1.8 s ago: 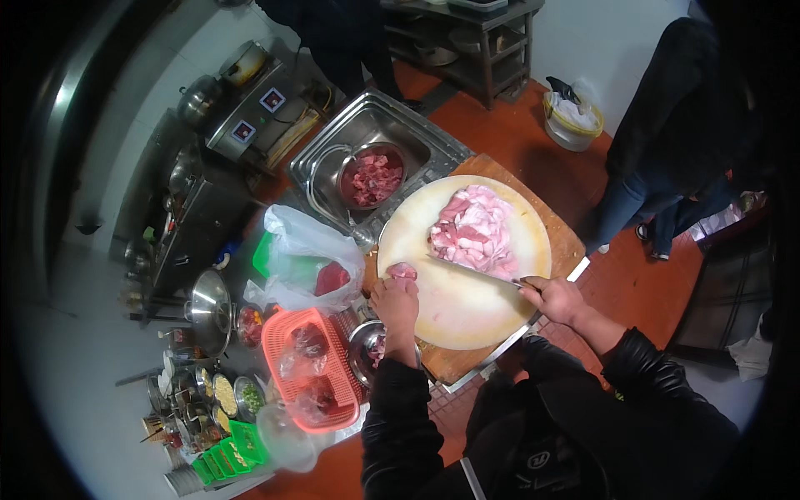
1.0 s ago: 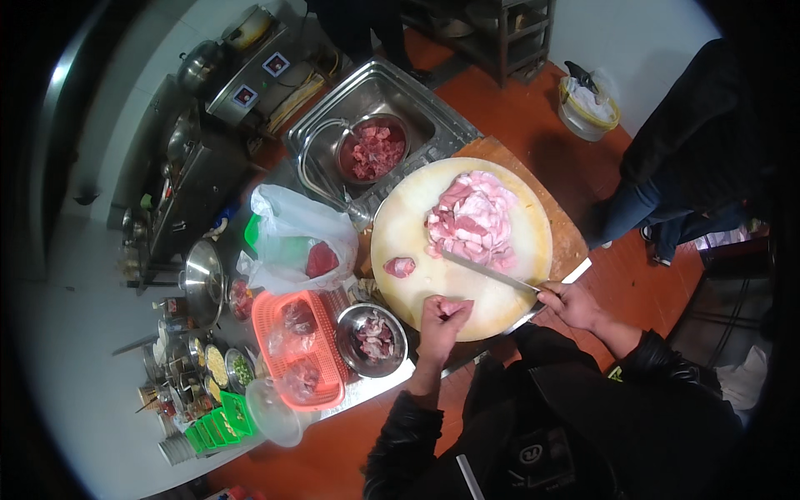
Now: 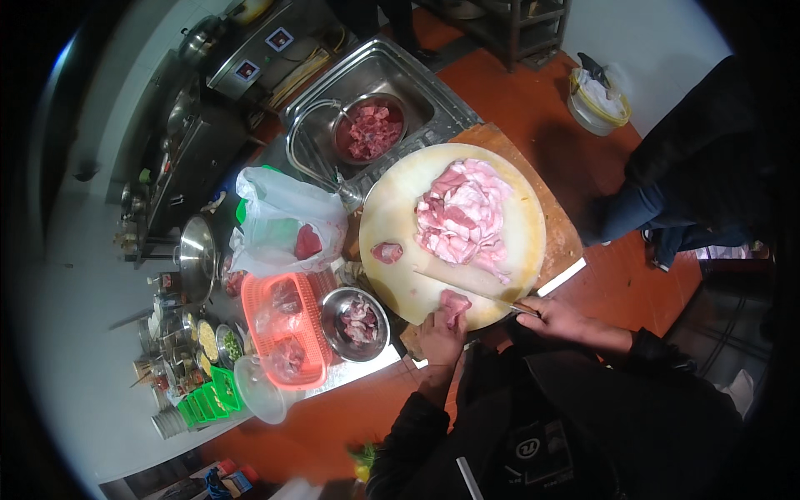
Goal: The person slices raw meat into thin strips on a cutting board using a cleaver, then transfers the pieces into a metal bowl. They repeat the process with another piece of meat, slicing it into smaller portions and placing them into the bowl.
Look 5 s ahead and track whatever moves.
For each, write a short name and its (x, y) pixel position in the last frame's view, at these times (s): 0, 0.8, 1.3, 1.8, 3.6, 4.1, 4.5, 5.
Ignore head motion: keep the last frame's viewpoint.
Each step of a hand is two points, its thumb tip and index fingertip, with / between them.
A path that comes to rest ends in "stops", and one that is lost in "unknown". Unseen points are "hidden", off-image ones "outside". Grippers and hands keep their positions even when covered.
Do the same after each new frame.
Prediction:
cleaver: (470, 290) (478, 308) (467, 302) (486, 301) (451, 298) (428, 295) (464, 307) (423, 296)
left hand: (459, 315)/(449, 313) (459, 312)/(463, 309) (461, 310)/(464, 306) (463, 311)/(463, 308) (462, 317)/(463, 311) (460, 322)/(461, 315) (447, 326)/(454, 316) (455, 322)/(456, 313)
right hand: (518, 321)/(513, 303) (533, 342)/(533, 329) (508, 330)/(507, 313) (541, 340)/(542, 329) (492, 323)/(491, 311) (478, 321)/(475, 311) (518, 336)/(519, 323) (471, 324)/(468, 305)

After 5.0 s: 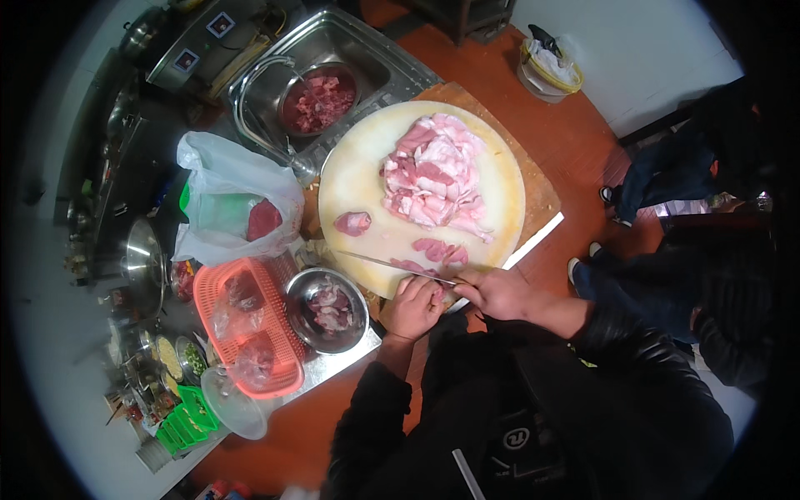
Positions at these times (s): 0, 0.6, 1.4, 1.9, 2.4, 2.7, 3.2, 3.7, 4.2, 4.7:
cleaver: (400, 267) (401, 270) (441, 279) (429, 273) (405, 273) (448, 283) (394, 269) (450, 285) (412, 276) (400, 242)
small piece of pink raw meat: (432, 287) (434, 288) (439, 285) (440, 286) (440, 259) (440, 259) (440, 259) (440, 259) (440, 259) (443, 267)
right hand: (459, 290)/(451, 272) (461, 289)/(453, 276) (505, 297)/(500, 286) (491, 297)/(486, 286) (457, 294)/(454, 285) (508, 305)/(504, 300) (450, 291)/(444, 281) (506, 303)/(501, 300) (464, 300)/(462, 297) (468, 263)/(458, 257)

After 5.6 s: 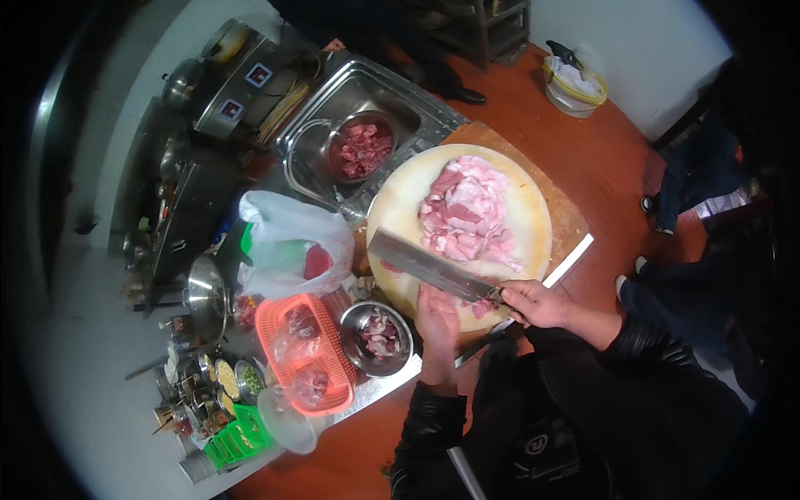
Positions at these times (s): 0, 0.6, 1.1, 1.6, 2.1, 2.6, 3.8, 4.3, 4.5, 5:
cleaver: (435, 270) (528, 278) (491, 320) (429, 304) (484, 277) (486, 277) (478, 296) (471, 293) (470, 296) (477, 299)
small piece of pink raw meat: (478, 304) (483, 290) (429, 317) (378, 339) stops
small oval piece of red raw meat: (391, 265) (391, 265) (391, 265) (391, 265) (400, 259) (398, 279) (460, 307) (455, 303) (458, 305) (460, 308)
left hand: (427, 286)/(433, 268) (486, 292)/(480, 276) (476, 292)/(461, 276) (368, 331)/(360, 323) (409, 278)/(402, 262) (409, 281)/(405, 274) (467, 307)/(466, 299) stops
right hand: (502, 292)/(485, 289) (580, 312)/(562, 324) (526, 341)/(514, 353) (486, 331)/(482, 342) (531, 309)/(528, 313) (540, 308)/(531, 306) (535, 306)/(535, 296) (534, 302)/(533, 291) (523, 306)/(525, 295) (527, 305)/(524, 294)

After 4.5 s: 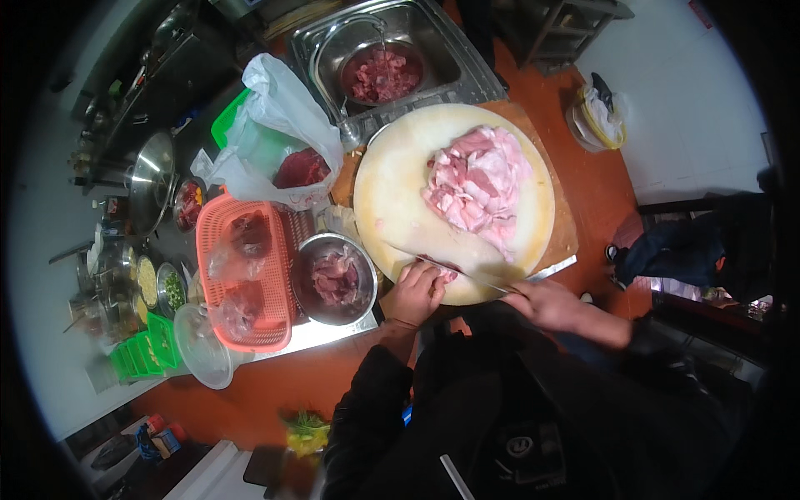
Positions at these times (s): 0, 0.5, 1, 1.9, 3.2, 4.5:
cleaver: (450, 267) (458, 273) (440, 264) (447, 278) (404, 266) (422, 268)
left hand: (438, 278)/(438, 273) (437, 281)/(437, 273) (437, 286)/(441, 278) (436, 286)/(437, 283) (425, 292)/(431, 285) (414, 287)/(424, 278)
right hand: (503, 297)/(504, 287) (509, 299)/(505, 286) (504, 299)/(502, 290) (490, 305)/(488, 294) (462, 301)/(461, 292) (475, 305)/(471, 293)

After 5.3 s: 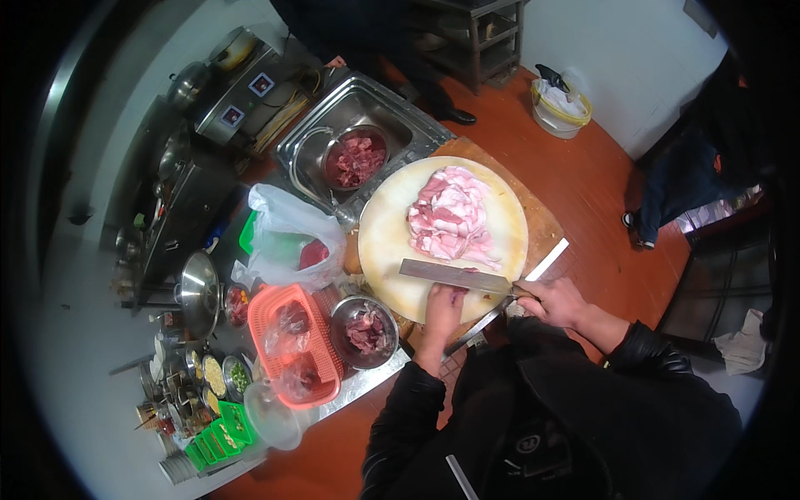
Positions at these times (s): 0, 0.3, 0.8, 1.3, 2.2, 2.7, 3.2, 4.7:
cleaver: (458, 278) (421, 291) (360, 316) (390, 283) (484, 308) (416, 316) (466, 278) (418, 271)
small oval piece of red raw meat: (455, 292) (371, 320) (369, 325) (367, 330) (367, 330) (367, 330) (367, 330) hidden
small metal bowl: (362, 332) (362, 332) (362, 332) (362, 332) (362, 332) (362, 332) (362, 332) (380, 336)
left hand: (465, 292)/(462, 283) (385, 318)/(382, 309) (338, 343)/(349, 316) (365, 336)/(352, 325) (445, 303)/(440, 287) (369, 330)/(365, 316) (430, 334)/(427, 329) (382, 359)/(380, 358)
right hand: (519, 303)/(518, 285) (499, 309)/(491, 295) (429, 319)/(418, 340) (451, 300)/(441, 315) (529, 335)/(511, 349) (479, 327)/(471, 342) (523, 300)/(518, 309) (480, 293)/(463, 271)

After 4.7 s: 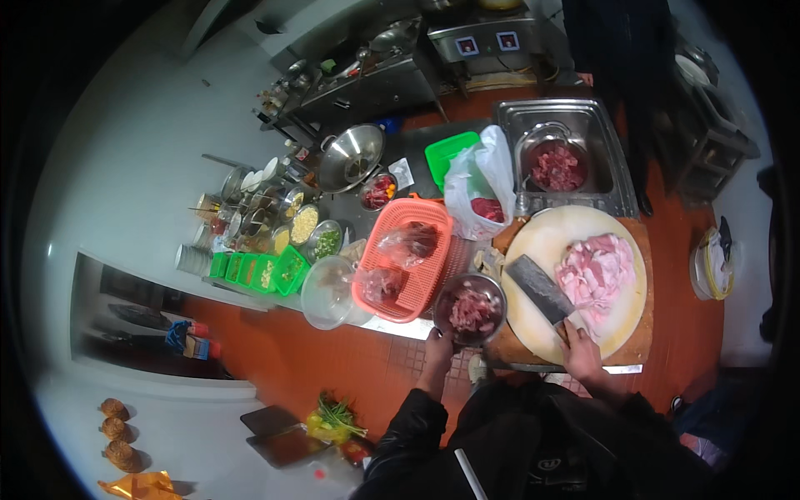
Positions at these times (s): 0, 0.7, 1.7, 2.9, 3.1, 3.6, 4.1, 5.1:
small metal bowl: (470, 310) (338, 246) (362, 234) (362, 234) (362, 234) (362, 234) (362, 234) hidden
clear plastic bag of meat: (382, 285) (380, 285) (415, 285) (402, 296) (402, 296) (402, 296) (402, 296) hidden
left hand: (453, 327)/(451, 324) (332, 263)/(333, 262) (351, 239)/(348, 229) (347, 322)/(336, 306) (332, 352)/(319, 342) (312, 368)/(298, 358) (264, 399)/(256, 396) (267, 352)/(266, 352)
right hand: (563, 346)/(568, 320) (392, 302)/(394, 281) (423, 278)/(427, 287) (413, 333)/(412, 328) (417, 364)/(418, 361) (443, 391)/(449, 388) (379, 392)/(388, 390) (303, 304)/(308, 309)

